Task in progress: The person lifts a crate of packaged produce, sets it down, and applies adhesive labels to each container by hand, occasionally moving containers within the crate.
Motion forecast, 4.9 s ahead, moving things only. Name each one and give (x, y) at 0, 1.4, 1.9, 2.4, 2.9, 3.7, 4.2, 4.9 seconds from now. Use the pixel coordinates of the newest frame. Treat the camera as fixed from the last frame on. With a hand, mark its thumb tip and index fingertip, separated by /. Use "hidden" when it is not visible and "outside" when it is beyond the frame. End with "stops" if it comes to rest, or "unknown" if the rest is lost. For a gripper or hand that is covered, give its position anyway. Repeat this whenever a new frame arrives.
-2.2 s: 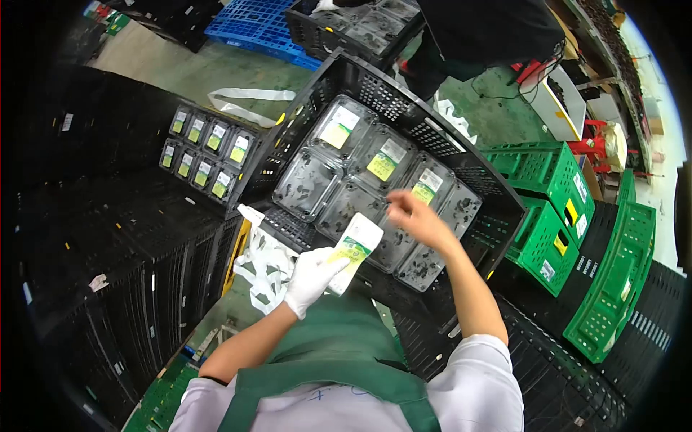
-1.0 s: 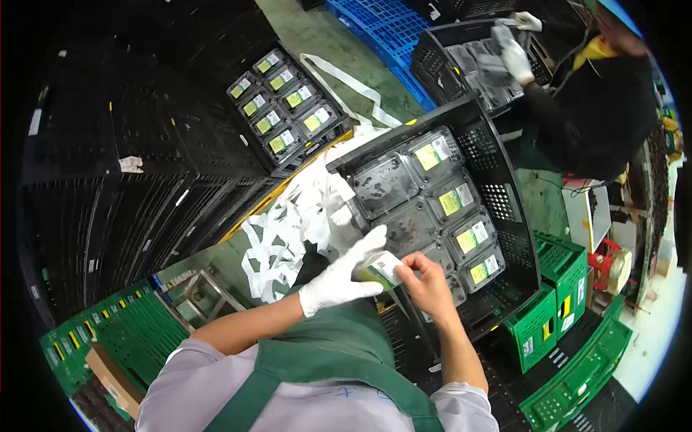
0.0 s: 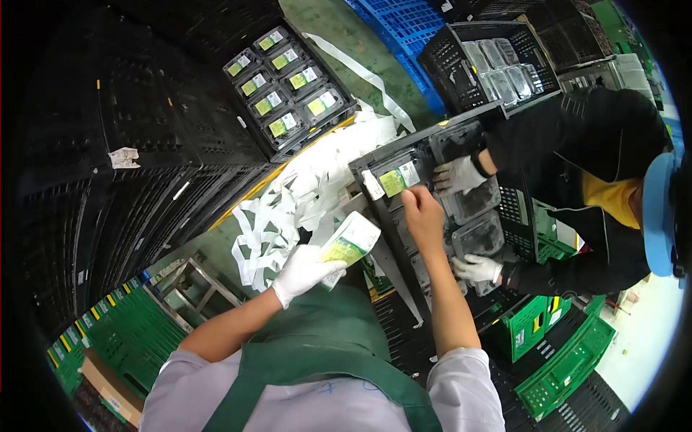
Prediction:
strip of green and white labels: (347, 246) (407, 270) (376, 323) (384, 308) (399, 295) (410, 335) (403, 307) (403, 312)
green and white adhesive label: (350, 241) (422, 226) (422, 226) hidden hidden hidden hidden hidden
green and white adhesive label: hidden hidden hidden (454, 288) (446, 270) (447, 276) (447, 276) hidden
green and white adhesive label: hidden hidden hidden hidden (401, 294) (451, 309) (438, 293) hidden
left hand: (343, 268)/(341, 267) (401, 287)/(406, 245) (392, 311)/(389, 311) (379, 318)/(376, 308) (396, 306)/(396, 300) (401, 350)/(403, 340) (384, 320)/(381, 311) (410, 303)/(410, 295)
right hand: (399, 200)/(410, 188) (420, 281)/(420, 282) (469, 287)/(471, 288) (461, 279)/(465, 278) (436, 265)/(455, 258) (469, 306)/(468, 306) (440, 294)/(453, 291) (418, 310)/(416, 313)

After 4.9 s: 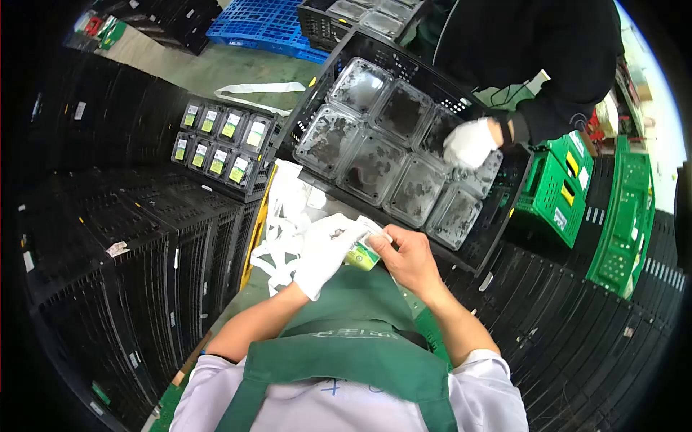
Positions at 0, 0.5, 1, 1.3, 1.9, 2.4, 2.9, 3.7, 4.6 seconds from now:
strip of green and white labels: (362, 248) (348, 207) (328, 190) (322, 186) (283, 188) (334, 200) (300, 191) (353, 196) (368, 200)
green and white adhesive label: (365, 249) (363, 156) (344, 136) (344, 127) (380, 79) (359, 90) stops
green and white adhesive label: hidden hidden hidden hidden hidden hidden hidden (357, 196) (371, 200)
left hand: (362, 236)/(361, 230) (347, 224)/(349, 218) (325, 205)/(328, 201) (316, 191)/(322, 189) (278, 205)/(282, 199) (329, 209)/(334, 206) (273, 173)/(274, 160) (356, 170)/(357, 168) (377, 175)/(375, 183)
right hand: (371, 238)/(381, 244) (371, 129)/(379, 126) (347, 122)/(350, 122) (351, 102)/(354, 100) (390, 62)/(395, 68) (362, 85)/(373, 62) (325, 224)/(322, 218) (370, 174)/(375, 173) (385, 178)/(386, 175)

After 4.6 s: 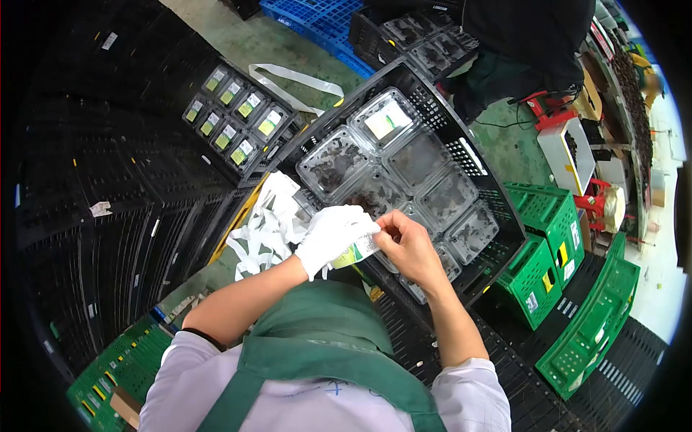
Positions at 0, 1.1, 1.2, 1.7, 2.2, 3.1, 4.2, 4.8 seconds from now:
strip of green and white labels: (353, 249) (361, 244) (369, 245) (354, 273) (329, 244) (369, 276) (405, 276) (339, 273)
green and white adhesive label: (356, 249) (378, 237) (424, 217) (415, 161) stops
green and white adhesive label: hidden hidden hidden hidden (335, 252) (456, 205) (452, 196) (452, 196)
green and white adhesive label: hidden hidden hidden hidden hidden (374, 271) (478, 235) (472, 235)
green and white adhesive label: hidden hidden hidden hidden hidden hidden (413, 270) (341, 273)
left hand: (369, 228)/(365, 234) (360, 227)/(363, 230) (352, 229)/(352, 236) (339, 253)/(342, 255) (280, 200)/(276, 181) (363, 289)/(366, 285) (397, 290)/(398, 283) (341, 270)/(343, 233)
right hand: (376, 234)/(379, 230) (412, 226)/(417, 225) (462, 200)/(462, 202) (422, 159)/(435, 145) (340, 252)/(339, 247) (459, 202)/(472, 198) (478, 239)/(494, 229) (350, 267)/(358, 267)

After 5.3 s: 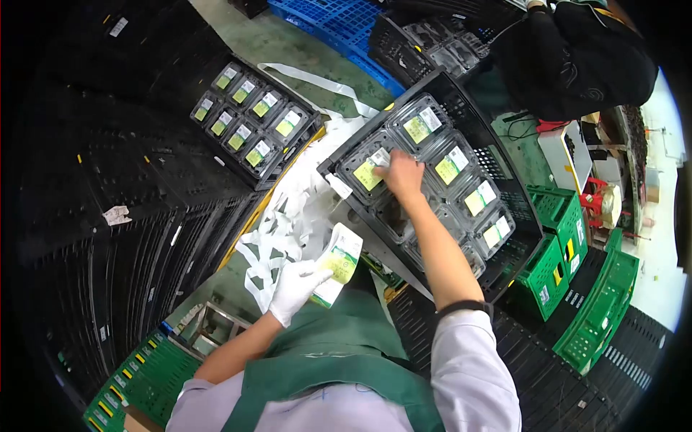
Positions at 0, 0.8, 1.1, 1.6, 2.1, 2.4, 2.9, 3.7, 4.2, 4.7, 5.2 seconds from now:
strip of green and white labels: (336, 265) (397, 268) (405, 256) (394, 268) (357, 284) (366, 270) (392, 277) (399, 282) (401, 308) (368, 282) (359, 286)
green and white adhesive label: (342, 255) (393, 260) (403, 245) (392, 265) (423, 206) (412, 204) stops
green and white adhesive label: hidden hidden hidden hidden (364, 270) (367, 261) (387, 271) (439, 237) stops
green and white adhesive label: hidden hidden hidden hidden hidden hidden hidden (410, 274) (467, 280) stops
left hand: (328, 276)/(328, 276) (388, 277)/(388, 272) (395, 267)/(396, 262) (395, 263)/(400, 251) (359, 290)/(356, 287) (359, 284)/(358, 281) (393, 271)/(391, 253) (395, 287)/(396, 278) (396, 314)/(396, 308) (360, 292)/(362, 286) (357, 297)/(356, 286)
right hand: (380, 169)/(392, 159) (505, 200)/(500, 192) (457, 210)/(445, 207) (405, 260)/(409, 259) (426, 206)/(438, 203) (419, 205)/(435, 191) (405, 273)/(409, 273) (427, 273)/(426, 270) (484, 272)/(486, 273) (470, 267)/(481, 261) (453, 286)/(454, 289)

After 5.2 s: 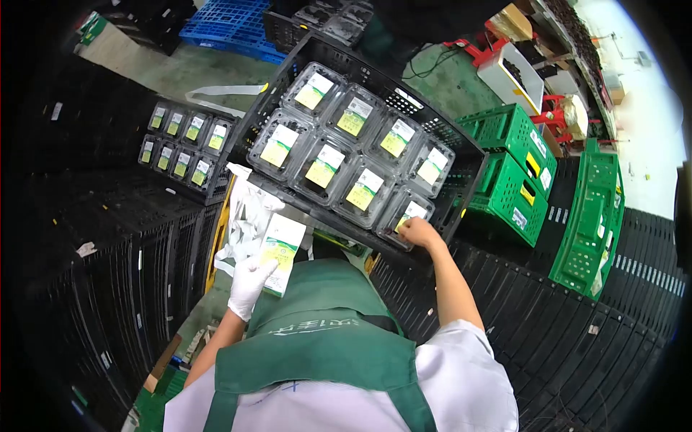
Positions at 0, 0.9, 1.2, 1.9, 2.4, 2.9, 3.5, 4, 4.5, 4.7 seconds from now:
strip of green and white labels: (278, 253) (268, 296) (239, 299) (317, 340) (345, 342) (352, 337) (342, 336) (295, 321) (219, 307) (201, 307)
tangled white backing paper: (247, 225) (247, 225) (247, 225) (247, 225) (262, 223) (271, 231) (249, 246) (225, 230) stops
left hand: (277, 264)/(278, 255) (257, 308)/(256, 287) (221, 284)/(221, 281) (254, 289)/(254, 285) (293, 235)/(291, 213) (292, 221)/(285, 220) (224, 281)/(214, 270) (286, 330)/(290, 302) (211, 315)/(208, 297) (183, 308)/(186, 298)
right hand: (401, 234)/(406, 237) (245, 311)/(250, 304) (222, 334)/(214, 330) (302, 356)/(307, 352) (343, 344)/(346, 343) (348, 337)/(350, 338) (340, 337)/(343, 337) (294, 326)/(294, 314) (229, 315)/(227, 301) (223, 312)/(224, 298)

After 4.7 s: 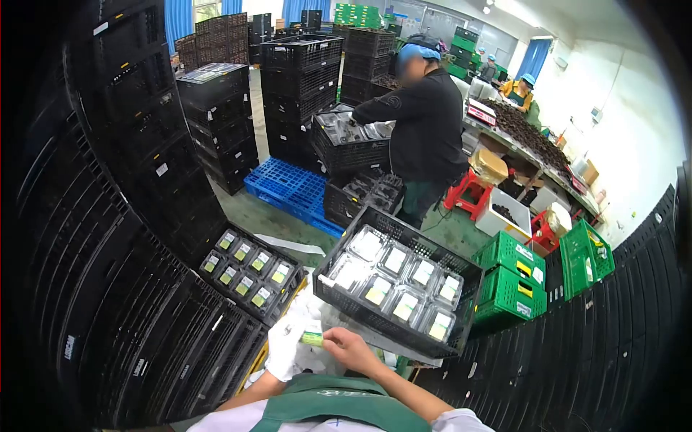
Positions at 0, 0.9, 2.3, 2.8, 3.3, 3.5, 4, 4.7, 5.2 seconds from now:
strip of green and white labels: (311, 334) (352, 333) (385, 326) (371, 304) (375, 285) (380, 298) (387, 279) (414, 293) (393, 298)
green and white adhesive label: (311, 335) (357, 332) (417, 257) (368, 236) (375, 228) stops
green and white adhesive label: hidden hidden hidden hidden (385, 264) (399, 253) stops
green and white adhesive label: hidden hidden hidden hidden hidden (383, 288) (389, 274) (427, 260) (427, 260)
left hand: (304, 325)/(307, 320) (344, 326)/(346, 322) (385, 323)/(391, 315) (368, 302)/(370, 296) (375, 282)/(373, 282) (376, 299)/(376, 299) (388, 276)/(385, 274) (402, 302)/(404, 303) (390, 295)/(388, 294)
right hand: (325, 343)/(325, 336) (354, 331)/(358, 323) (423, 256)/(428, 256) (370, 236)/(377, 228) (389, 250)/(390, 251) (402, 243)/(406, 241) (396, 270)/(399, 272) (426, 278)/(432, 264) (399, 291)/(401, 295)

